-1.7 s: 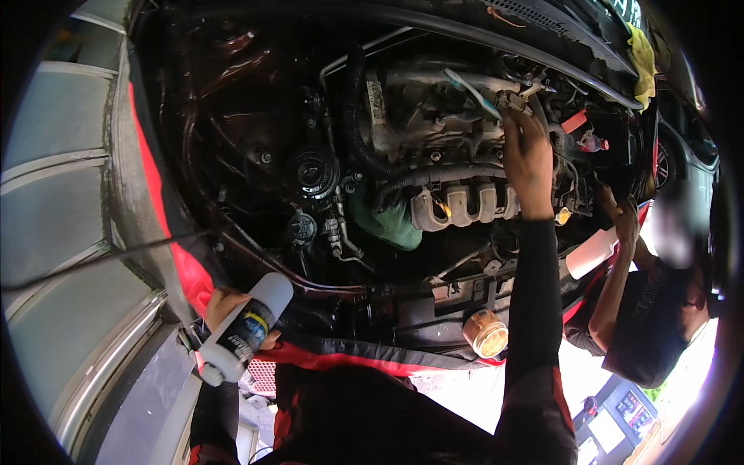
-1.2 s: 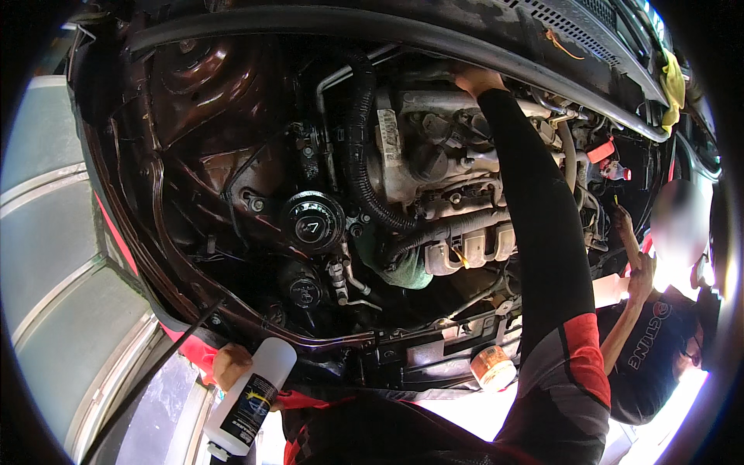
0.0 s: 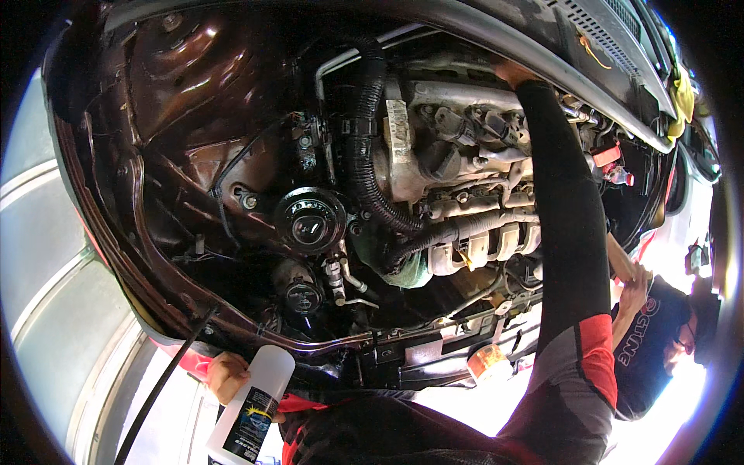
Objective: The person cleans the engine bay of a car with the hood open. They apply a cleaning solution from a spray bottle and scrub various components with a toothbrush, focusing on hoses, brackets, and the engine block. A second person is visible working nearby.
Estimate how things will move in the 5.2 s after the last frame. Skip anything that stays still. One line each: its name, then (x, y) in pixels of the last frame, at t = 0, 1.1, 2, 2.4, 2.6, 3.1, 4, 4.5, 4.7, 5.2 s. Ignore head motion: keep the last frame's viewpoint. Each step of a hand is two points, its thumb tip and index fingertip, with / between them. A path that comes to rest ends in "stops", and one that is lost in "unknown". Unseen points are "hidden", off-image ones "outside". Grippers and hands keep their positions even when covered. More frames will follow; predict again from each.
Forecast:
right hand: (478, 47)/(474, 33) (424, 50)/(414, 39) (415, 57)/(412, 51) (426, 56)/(423, 50) (428, 55)/(425, 49) (391, 58)/(388, 50) (378, 58)/(370, 47) (495, 49)/(497, 32) (505, 56)/(510, 47) (510, 59)/(515, 57)

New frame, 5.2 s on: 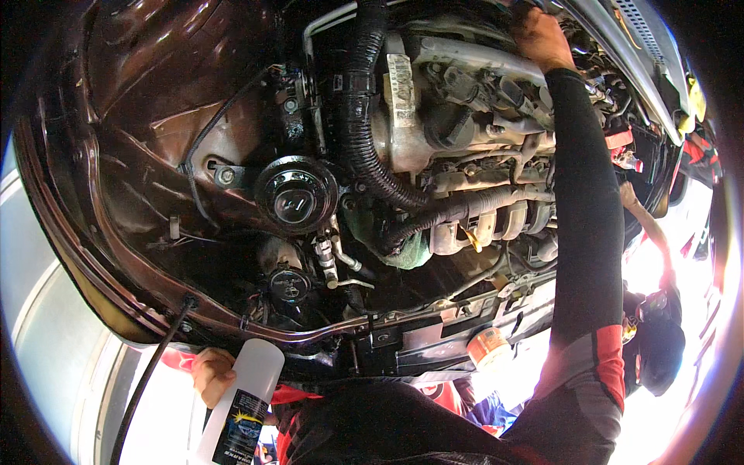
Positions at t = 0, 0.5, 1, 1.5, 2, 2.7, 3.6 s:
right hand: (520, 28)/(525, 27) (522, 22)/(522, 16) (507, 23)/(511, 16) (507, 19)/(508, 14) (505, 25)/(499, 14) (501, 31)/(489, 18) (485, 18)/(485, 20)

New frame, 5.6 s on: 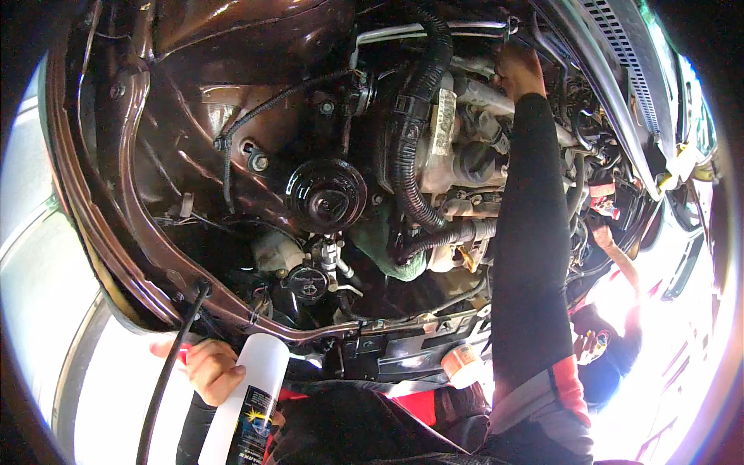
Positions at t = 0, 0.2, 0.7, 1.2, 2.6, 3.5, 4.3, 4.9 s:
white plastic bottle with black label: (246, 402) (247, 402) (244, 400) (243, 401) (232, 400) (214, 326) outside outside
teal and white toothbrush: hidden hidden hidden (495, 25) (382, 47) (435, 343) (380, 412) outside
left hand: (246, 370)/(233, 369) (250, 370)/(240, 369) (252, 368)/(239, 363) (250, 369)/(240, 363) (254, 374)/(226, 344) (255, 327)/(225, 299) outside outside
right hand: (491, 48)/(491, 48) (497, 37)/(492, 33) (489, 30)/(489, 32) (490, 41)/(483, 39) (416, 41)/(417, 36) (447, 362)/(451, 348) (395, 418)/(397, 409) outside

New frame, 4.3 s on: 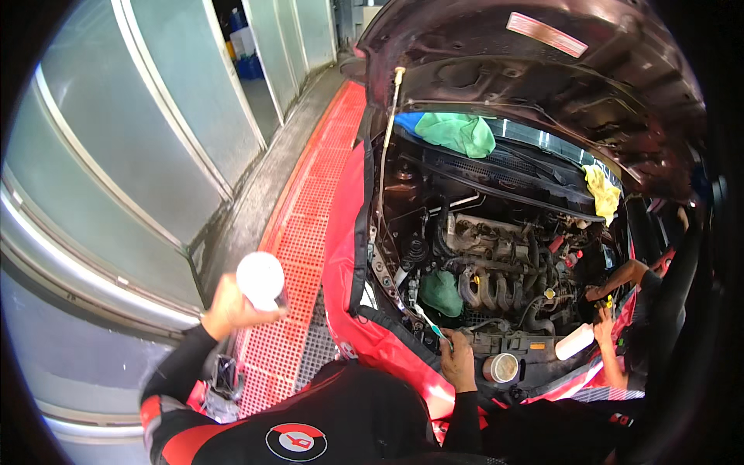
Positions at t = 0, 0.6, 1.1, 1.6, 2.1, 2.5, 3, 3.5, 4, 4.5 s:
white plastic bottle with black label: (263, 282) (382, 295) (400, 306) (398, 313) (396, 306) (379, 285) (350, 331) (347, 346) (344, 360) (385, 303)
teal and white toothbrush: (434, 328) (464, 324) (435, 328) (434, 333) (417, 314) hidden hidden hidden hidden (398, 328)
left hand: (282, 314)/(273, 288) (374, 315)/(366, 286) (374, 305)/(386, 284) (376, 315)/(389, 295) (382, 313)/(393, 289) (374, 304)/(395, 280) (351, 362)/(371, 338) (312, 382)/(327, 360) (335, 371)/(354, 352) (367, 306)/(387, 285)
right hand: (444, 341)/(444, 332) (488, 339)/(488, 332) (446, 335)/(448, 335) (438, 341)/(443, 336) (419, 325)/(424, 321) (398, 320)/(405, 316) (366, 378)/(374, 377) (342, 414)/(352, 409) (361, 405)/(368, 396) (402, 344)/(409, 333)

